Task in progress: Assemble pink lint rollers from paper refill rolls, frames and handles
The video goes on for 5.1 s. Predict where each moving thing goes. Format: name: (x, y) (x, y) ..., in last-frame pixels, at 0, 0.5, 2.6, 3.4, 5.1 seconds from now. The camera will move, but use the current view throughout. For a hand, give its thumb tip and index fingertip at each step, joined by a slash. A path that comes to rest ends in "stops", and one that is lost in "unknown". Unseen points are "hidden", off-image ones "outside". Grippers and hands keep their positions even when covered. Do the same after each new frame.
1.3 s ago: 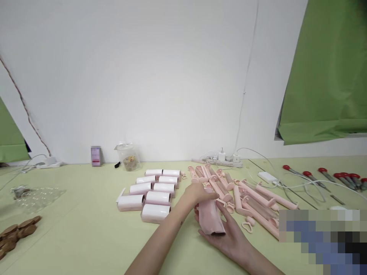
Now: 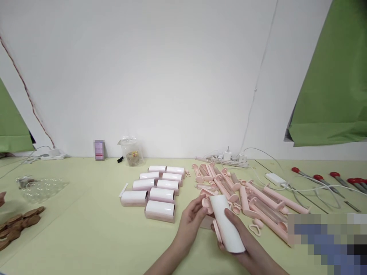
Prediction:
white paper refill roll: (228, 224) (224, 241) (188, 211) (192, 217) hidden
pink roller frame: hidden hidden (211, 176) (212, 194) hidden
left hand: (206, 206)/(206, 194) (201, 208)/(210, 201) (178, 187)/(194, 196) (179, 193)/(190, 197) unknown
right hand: (221, 208)/(213, 212) (213, 219)/(206, 242) (195, 178)/(188, 177) (208, 181)/(204, 193) unknown

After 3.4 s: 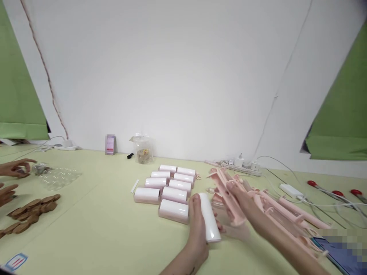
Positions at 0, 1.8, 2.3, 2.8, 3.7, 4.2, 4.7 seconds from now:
white paper refill roll: (209, 218) hidden hidden (232, 233) (216, 251) (222, 253) (221, 255)
translucent roller cover: (234, 229) (234, 229) (234, 229) (227, 240) (215, 257) (222, 260) (221, 260)
pink roller frame: (229, 197) hidden hidden (244, 225) (218, 239) (223, 241) (216, 242)
translucent pink handle: hidden hidden hidden hidden (223, 203) (223, 200) (224, 234)

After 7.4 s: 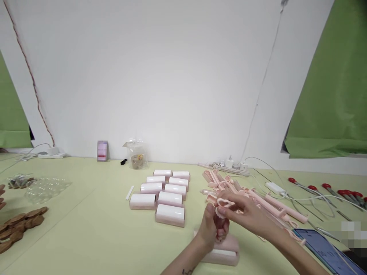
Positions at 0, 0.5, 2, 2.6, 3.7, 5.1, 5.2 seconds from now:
white paper refill roll: (219, 253) (219, 250) (183, 168) stops
translucent roller cover: (220, 259) (220, 255) (183, 170) stops
pink roller frame: (226, 244) (225, 241) (184, 165) stops
translucent pink handle: (220, 223) (219, 223) (185, 156) stops
pink heart-shaped handle cap: (222, 205) (221, 202) (185, 148) stops
white paper refill roll: (170, 213) (170, 213) (172, 219) (210, 215) (225, 232) (204, 213) (205, 213)
translucent roller cover: (170, 221) (170, 221) (172, 226) (214, 223) hidden (219, 223) (219, 223)
left hand: (206, 197)/(224, 224) (215, 201)/(222, 217) (163, 230)/(166, 214) (209, 195)/(201, 200) (206, 218)/(209, 203) (196, 206)/(193, 193) (199, 210)/(198, 196)
right hand: (216, 205)/(218, 210) (208, 201)/(195, 199) (184, 149)/(185, 146) (216, 200)/(200, 203) (218, 207)/(211, 215) (230, 200)/(212, 200) (230, 199)/(213, 198)

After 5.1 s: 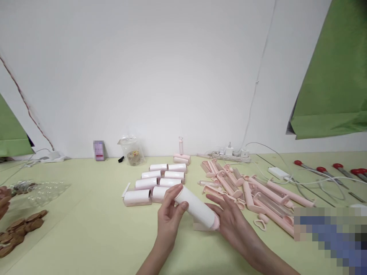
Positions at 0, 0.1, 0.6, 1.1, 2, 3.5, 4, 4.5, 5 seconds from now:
white paper refill roll: (196, 208) (198, 208) (213, 222) (206, 205) (184, 200) hidden hidden (197, 235) (213, 212)
pink roller frame: (222, 195) (222, 195) (222, 195) (221, 189) (219, 182) hidden hidden (213, 230) (210, 196)
left hand: (186, 203)/(183, 188) (190, 207)/(188, 192) (211, 235)/(213, 215) (191, 184)/(200, 181) (178, 181)/(181, 181) unknown
right hand: (224, 193)/(206, 194) (225, 192)/(208, 191) (217, 231)/(209, 190) (204, 227)/(203, 173) (217, 183)/(221, 186) unknown

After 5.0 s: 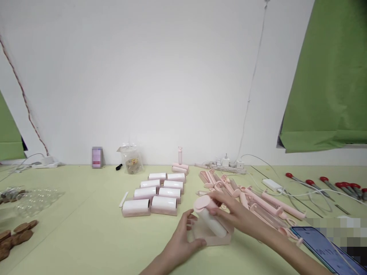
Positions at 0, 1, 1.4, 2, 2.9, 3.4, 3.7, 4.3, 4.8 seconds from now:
white paper refill roll: (213, 222) (206, 246) (206, 247) (206, 246) (208, 253) (209, 251) (208, 252) (207, 253) (212, 251)
translucent roller cover: (211, 236) (206, 252) (206, 253) (207, 252) (208, 259) (209, 257) (208, 258) (207, 260) (212, 256)
pink roller frame: (210, 206) (204, 234) (206, 235) (205, 235) (213, 240) (214, 241) (213, 241) (211, 244) (215, 242)
translucent pink handle: (205, 193) (205, 193) (202, 190) (206, 225) (209, 213) (208, 216) (208, 218) (209, 226) (210, 225)
pink heart-shaped handle cap: (221, 205) (221, 205) (221, 205) hidden hidden (211, 208) (206, 203) (209, 207) (210, 203)
left hand: (204, 246)/(191, 210) (197, 251)/(189, 216) (196, 252)/(190, 220) (197, 255)/(191, 225) (227, 217)/(217, 202) (222, 216)/(217, 225) (213, 216)/(215, 229) (194, 200)/(214, 228) (200, 202)/(218, 215)
right hand: (210, 208)/(204, 202) (196, 208)/(190, 201) (201, 194)/(202, 193) (207, 230)/(212, 226) (209, 196)/(209, 194) (216, 212)/(204, 209) (210, 212)/(204, 201) (207, 211)/(214, 212) (195, 205)/(192, 221)

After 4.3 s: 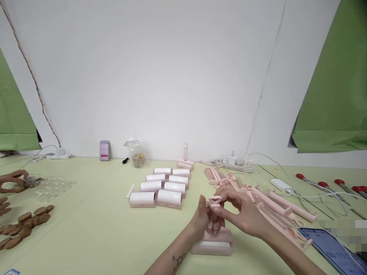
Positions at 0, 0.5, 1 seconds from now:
left hand: (201, 194)/(220, 222) (206, 196)/(224, 210) (206, 203)/(221, 221)
right hand: (213, 205)/(220, 206) (202, 198)/(198, 214) (202, 198)/(195, 216)

